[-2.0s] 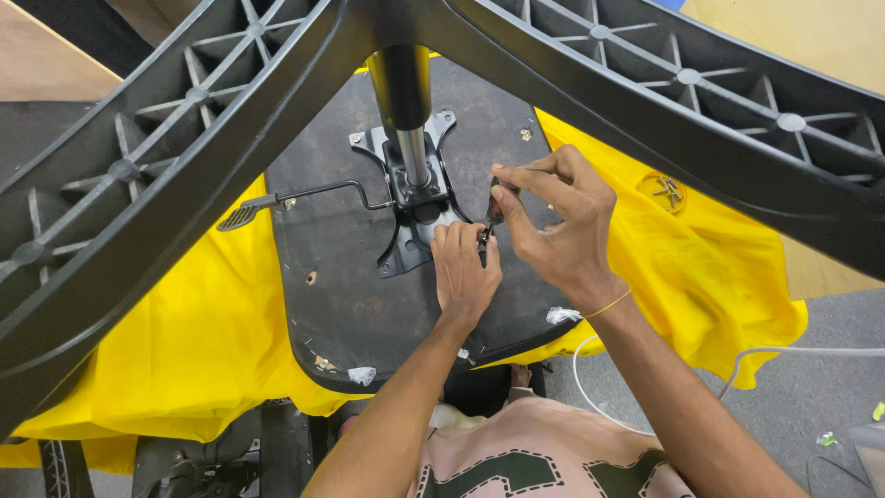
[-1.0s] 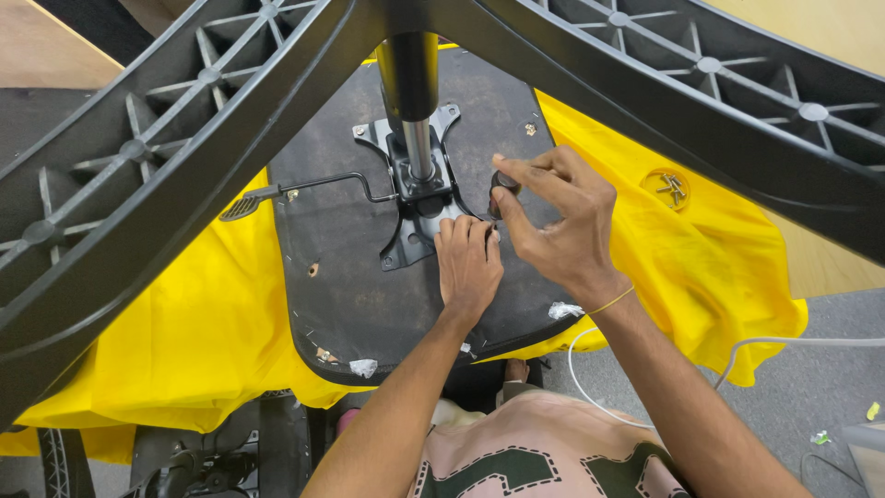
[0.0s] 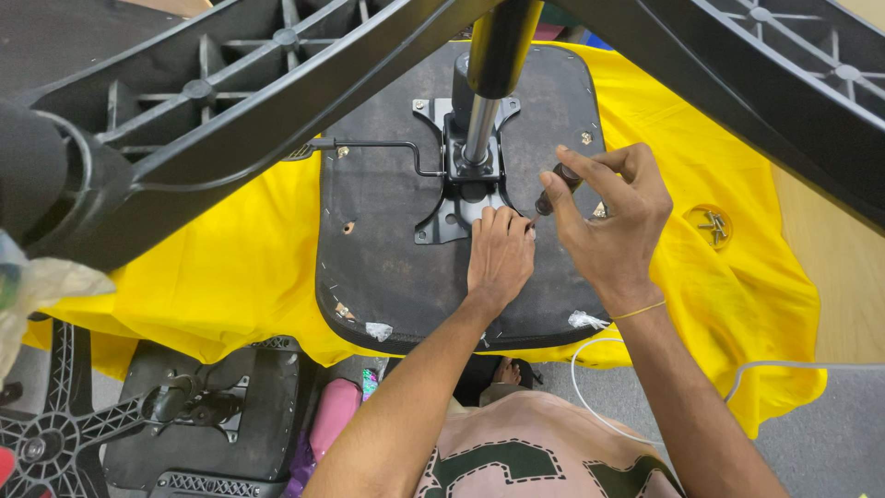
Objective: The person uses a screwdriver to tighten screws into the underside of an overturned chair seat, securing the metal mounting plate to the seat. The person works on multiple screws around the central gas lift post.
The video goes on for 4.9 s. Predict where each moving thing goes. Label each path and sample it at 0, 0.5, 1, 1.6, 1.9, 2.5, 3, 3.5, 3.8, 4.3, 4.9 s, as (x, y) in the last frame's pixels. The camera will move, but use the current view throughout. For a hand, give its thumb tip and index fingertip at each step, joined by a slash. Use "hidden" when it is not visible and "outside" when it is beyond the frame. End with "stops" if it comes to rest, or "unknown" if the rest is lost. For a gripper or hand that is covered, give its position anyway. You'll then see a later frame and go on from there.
black and red screwdriver: (553, 191) (567, 192) (563, 192) (549, 190) (557, 189) (569, 183) (572, 185) (571, 185) (562, 187) stops
right hand: (552, 183)/(565, 150) (570, 182)/(578, 155) (567, 198)/(569, 155) (556, 204)/(549, 157) (542, 198)/(560, 140) (540, 195)/(579, 136) (535, 203)/(591, 142) (536, 200)/(590, 145) (536, 202)/(581, 143) (536, 205)/(579, 143) (543, 207)/(571, 146)

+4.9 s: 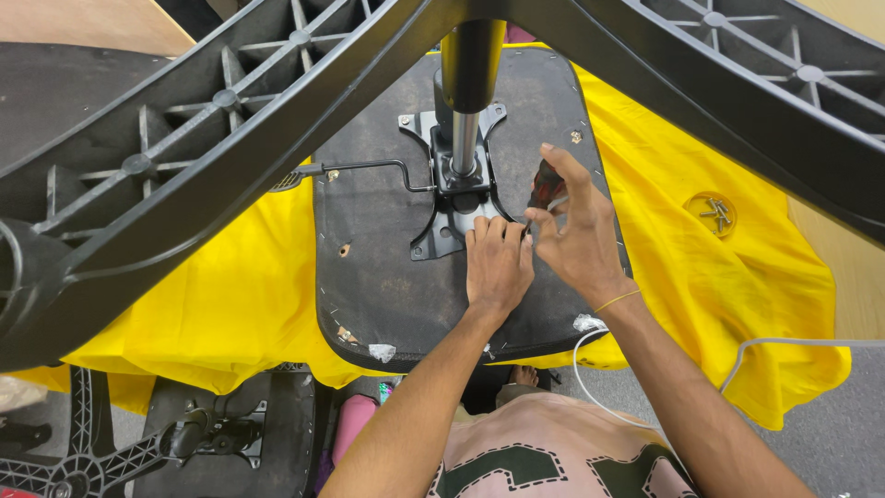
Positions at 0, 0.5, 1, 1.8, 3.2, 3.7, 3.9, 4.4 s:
black and red screwdriver: (543, 190) (539, 193) (543, 195) (546, 195) (539, 199) (544, 201) (547, 201) (560, 198)
right hand: (530, 211)/(550, 150) (520, 214)/(543, 153) (521, 208)/(548, 155) (528, 216)/(557, 155) (526, 221)/(544, 164) (526, 223)/(553, 166) (519, 220)/(560, 160) (529, 224)/(582, 162)

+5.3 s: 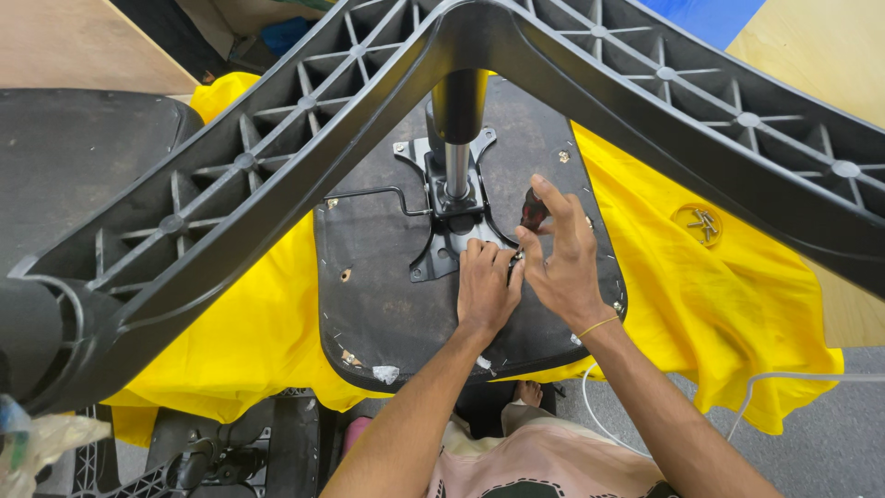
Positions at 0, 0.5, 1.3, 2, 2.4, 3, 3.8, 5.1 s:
right hand: (517, 232)/(536, 180) (535, 201)/(540, 178) (537, 192)/(546, 179) (538, 195)/(533, 165) (533, 193)/(541, 168) (536, 199)/(531, 171) (533, 189)/(543, 172) (543, 206)/(553, 182)

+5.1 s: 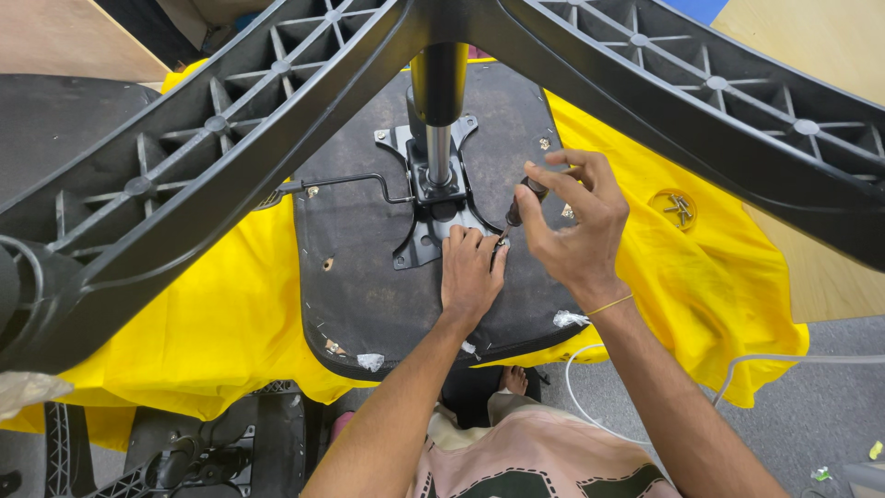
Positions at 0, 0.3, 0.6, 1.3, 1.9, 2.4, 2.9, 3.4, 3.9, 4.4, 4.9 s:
black and red screwdriver: (521, 202) (520, 201) (522, 201) (521, 201) (529, 205) (524, 200) (528, 199) (523, 199) (533, 216) (520, 211) (508, 203)
right hand: (521, 193)/(530, 168) (511, 194)/(529, 165) (522, 192)/(533, 161) (534, 199)/(538, 167) (529, 191)/(541, 174) (520, 178)/(542, 157) (527, 193)/(542, 164) (518, 191)/(538, 165) (497, 207)/(499, 228) (502, 175)/(504, 216) (484, 185)/(470, 183)

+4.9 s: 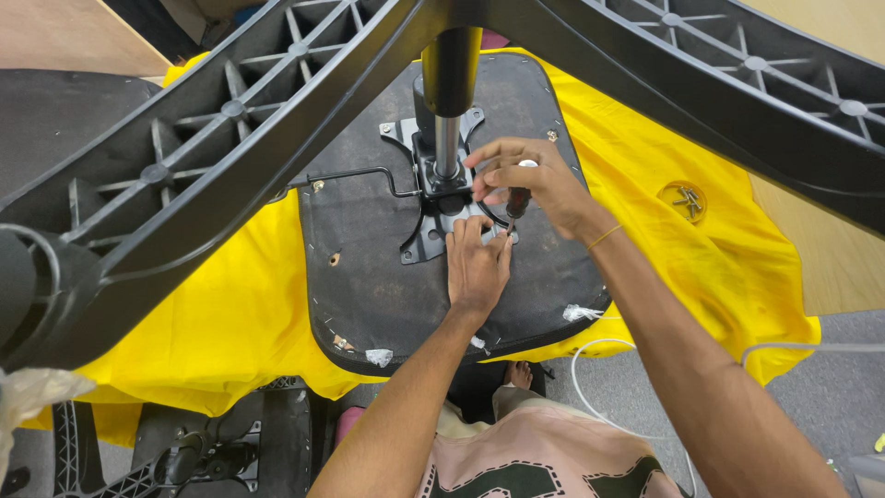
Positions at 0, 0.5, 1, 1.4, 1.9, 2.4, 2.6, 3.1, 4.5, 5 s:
black and red screwdriver: (520, 195) (530, 192) (538, 185) (525, 193) (524, 191) (517, 194) (521, 196) (535, 199) (540, 194) (522, 196)
right hand: (495, 177)/(481, 174) (513, 149)/(531, 183) (530, 139)/(534, 176) (522, 169)/(493, 166) (506, 136)/(521, 190) (496, 118)/(507, 168) (502, 155)/(495, 164) (515, 155)/(528, 205) (535, 131)/(540, 175) (497, 154)/(521, 204)

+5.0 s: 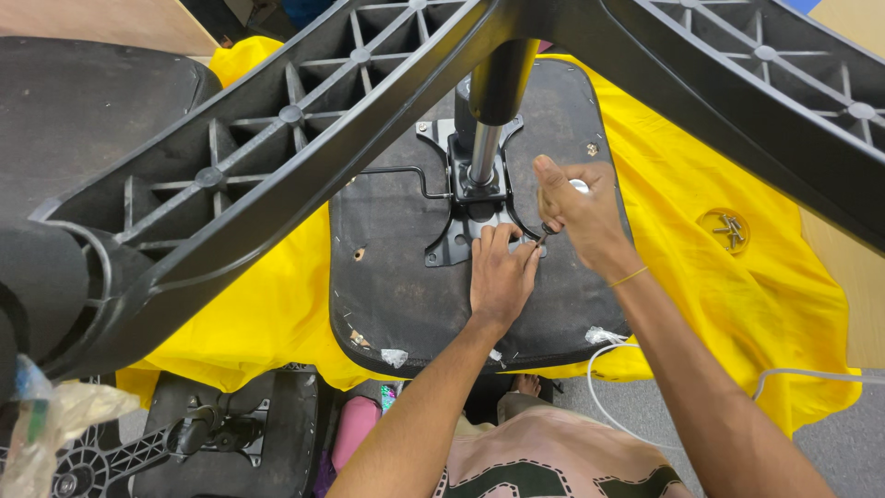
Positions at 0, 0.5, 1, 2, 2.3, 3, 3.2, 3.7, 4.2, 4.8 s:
black and red screwdriver: (561, 208) (552, 202) (554, 206) (693, 227) (682, 207) (699, 198) (700, 196) (717, 188) (698, 186) (694, 184)
black star-shaped chair base: (523, 14) (523, 14) (523, 14) (523, 14) (523, 14) (484, 49) (483, 34) (486, 37) (473, 20) outside
left hand: (540, 252)/(536, 247) (533, 254)/(531, 248) (531, 252)/(532, 245) (527, 258)/(532, 234) (529, 257)/(534, 236) (778, 99)/(707, 166) (854, 52)/(728, 147) (860, 22)/(856, 44) (814, 25)/(835, 13) (636, 241)/(634, 222)
right hand: (540, 162)/(558, 215) (548, 141)/(544, 195) (526, 173)/(536, 190) (665, 210)/(669, 215) (654, 195)/(658, 202) (664, 187)/(678, 202) (665, 186)/(676, 200) (688, 186)/(692, 196) (672, 197)/(682, 206) (665, 209)/(661, 205)

